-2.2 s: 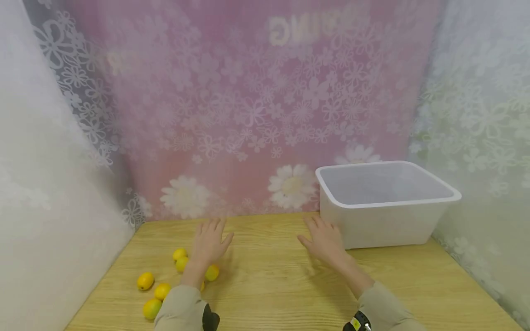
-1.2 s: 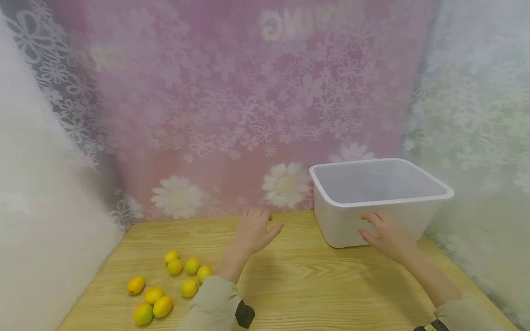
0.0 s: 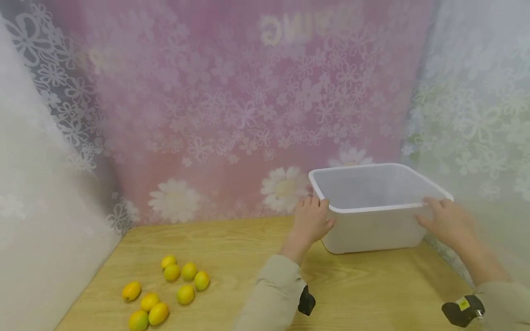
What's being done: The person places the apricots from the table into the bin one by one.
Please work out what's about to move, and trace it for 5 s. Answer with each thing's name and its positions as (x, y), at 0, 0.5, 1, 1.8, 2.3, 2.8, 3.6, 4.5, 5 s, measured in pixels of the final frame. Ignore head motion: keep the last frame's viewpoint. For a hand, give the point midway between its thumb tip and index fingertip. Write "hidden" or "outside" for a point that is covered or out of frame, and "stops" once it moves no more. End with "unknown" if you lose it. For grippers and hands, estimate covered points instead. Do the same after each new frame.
white plastic bin: (378, 208) (378, 208) (376, 208) (363, 211) (350, 214) (333, 215) (313, 218) (295, 230) (291, 239)
left hand: (335, 212) (338, 212) (339, 212) (325, 216) (309, 218) (292, 221) (269, 225) (247, 242) (240, 256)
right hand: (423, 208) (425, 207) (420, 205) (409, 211) (394, 216) unknown

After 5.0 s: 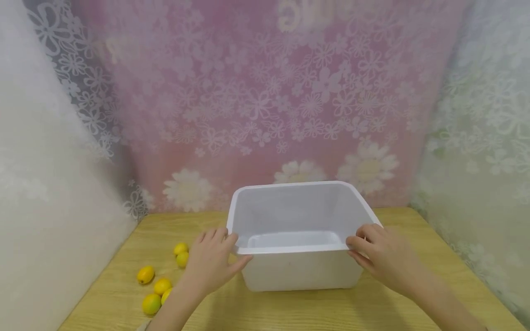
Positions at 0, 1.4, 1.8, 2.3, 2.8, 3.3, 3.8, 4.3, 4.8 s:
white plastic bin: (301, 236) (293, 255) stops
left hand: (248, 251) (231, 275) (228, 263) (200, 255) (179, 269) (153, 275) (157, 276) (156, 273) (151, 271)
right hand: (354, 250) (348, 275) (353, 273) (366, 282) (367, 285) (368, 285) stops

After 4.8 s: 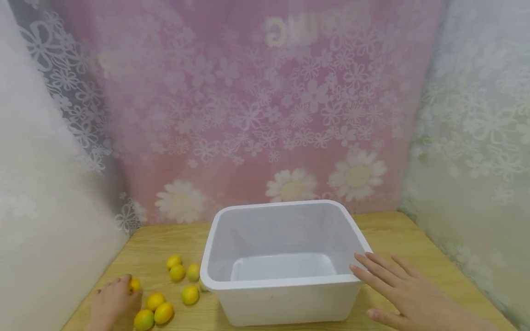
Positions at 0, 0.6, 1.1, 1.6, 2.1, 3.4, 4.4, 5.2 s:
yellow apricot: (134, 286) (139, 272) (155, 256) (166, 246) (178, 231) (233, 218) (239, 260) (239, 260)
left hand: (143, 284) (148, 271) (165, 255) (176, 244) (186, 232) (237, 219) (197, 234) (196, 279)

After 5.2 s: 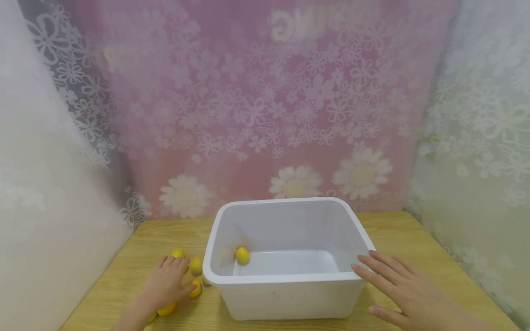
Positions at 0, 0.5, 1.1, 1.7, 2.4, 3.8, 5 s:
yellow apricot: (195, 288) (195, 287) (192, 280) (186, 251) (192, 219) (239, 221) hidden
left hand: (199, 273) (200, 286) (200, 281) (193, 252) (200, 220) (244, 221) (204, 235)

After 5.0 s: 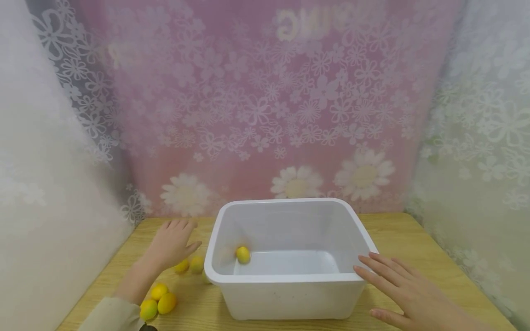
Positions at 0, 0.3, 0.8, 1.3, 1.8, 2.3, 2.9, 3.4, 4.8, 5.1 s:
yellow apricot: (207, 279) hidden hidden hidden hidden (200, 257) (195, 230) (206, 214) (239, 209) (246, 217)
left hand: (205, 233) (208, 249) (216, 265) (220, 272) (218, 271) (209, 259) (203, 231) (215, 214) (246, 210) (248, 211)

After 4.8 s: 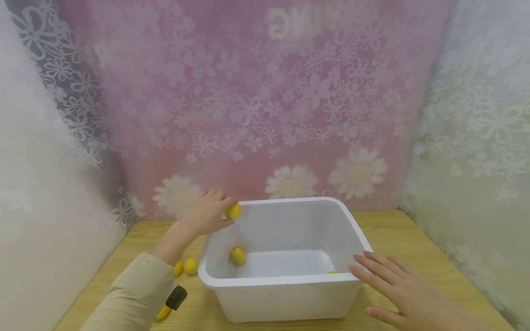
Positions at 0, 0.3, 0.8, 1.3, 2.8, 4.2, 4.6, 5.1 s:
yellow apricot: (233, 211) (241, 219) hidden hidden hidden hidden hidden hidden
yellow-green apricot: (191, 267) (191, 267) (191, 267) (191, 267) hidden (187, 247) (183, 235) (185, 220)
left hand: (240, 211) (242, 212) (228, 213) (202, 226) (200, 268) (193, 249) (188, 236) (190, 222)

